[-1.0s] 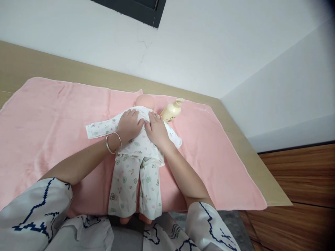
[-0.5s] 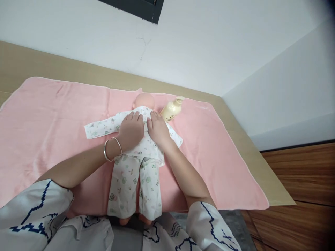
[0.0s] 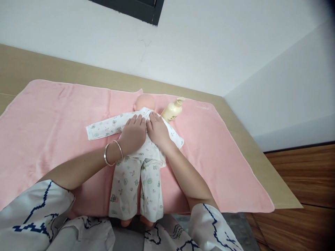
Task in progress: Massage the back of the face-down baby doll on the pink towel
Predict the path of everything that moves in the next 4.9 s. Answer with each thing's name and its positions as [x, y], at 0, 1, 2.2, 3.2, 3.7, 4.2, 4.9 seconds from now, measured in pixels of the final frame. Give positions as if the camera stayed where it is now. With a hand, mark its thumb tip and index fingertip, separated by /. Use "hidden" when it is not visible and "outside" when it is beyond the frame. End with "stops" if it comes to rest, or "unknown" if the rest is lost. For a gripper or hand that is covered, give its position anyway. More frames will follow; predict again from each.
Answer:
left hand: [144, 128]/[145, 120] [140, 122]/[142, 112] [138, 120]/[141, 114] [168, 102]/[169, 98] [142, 113]/[148, 105] [118, 89]/[136, 86] [133, 112]/[143, 93]
right hand: [148, 121]/[148, 114] [145, 121]/[147, 113] [142, 129]/[136, 121] [175, 108]/[177, 96] [166, 110]/[177, 97] [94, 187]/[123, 130] [124, 174]/[135, 123]

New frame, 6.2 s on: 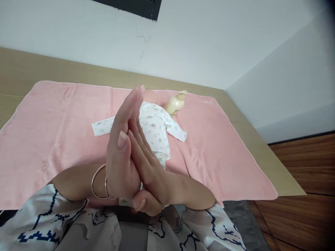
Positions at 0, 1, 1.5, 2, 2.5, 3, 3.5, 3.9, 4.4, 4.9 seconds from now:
baby doll in white patterned pajamas: [155, 139] [155, 139] [155, 139] [155, 139] [146, 143] stops
right hand: [116, 205]/[128, 131] [109, 248]/[137, 158] unknown

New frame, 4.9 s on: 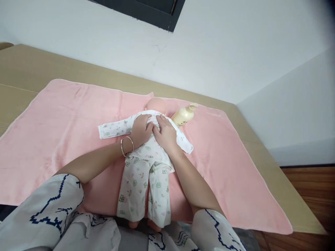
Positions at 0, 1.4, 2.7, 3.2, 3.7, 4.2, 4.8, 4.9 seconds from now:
left hand: [150, 122]/[153, 117] [151, 125]/[152, 116] [151, 124]/[152, 116] [151, 124]/[152, 119] [154, 133]/[157, 124] [152, 125]/[152, 116] stops

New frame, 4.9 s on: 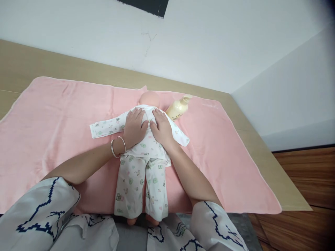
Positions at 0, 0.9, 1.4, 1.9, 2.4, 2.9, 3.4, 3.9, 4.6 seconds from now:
left hand: [146, 121]/[146, 112] [146, 121]/[146, 112] [148, 124]/[147, 115] [150, 130]/[151, 121] [148, 125]/[148, 115] [145, 120]/[147, 112] [146, 123]/[148, 113] stops

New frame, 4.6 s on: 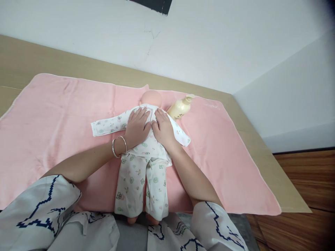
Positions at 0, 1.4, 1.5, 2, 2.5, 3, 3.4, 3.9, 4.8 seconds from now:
left hand: [149, 122]/[151, 112] [148, 122]/[151, 113] [149, 122]/[150, 113] [146, 118]/[148, 111] [147, 120]/[146, 113] [147, 125]/[145, 117] [146, 122]/[142, 113] [145, 118]/[145, 112] [146, 120]/[146, 111]
right hand: [154, 121]/[153, 110] [153, 122]/[153, 111] [154, 121]/[153, 110] [150, 125]/[151, 116] [153, 123]/[152, 114] [155, 120]/[156, 111] [152, 122]/[153, 113] [151, 125]/[151, 117] [149, 122]/[151, 111]

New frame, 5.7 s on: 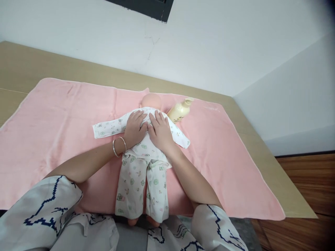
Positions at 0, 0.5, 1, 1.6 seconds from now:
left hand: [145, 122]/[147, 116] [146, 122]/[148, 116] [148, 122]/[151, 116] [170, 91]/[175, 91]
right hand: [150, 125]/[149, 114] [151, 123]/[151, 110] [151, 129]/[147, 116] [183, 109]/[192, 91]

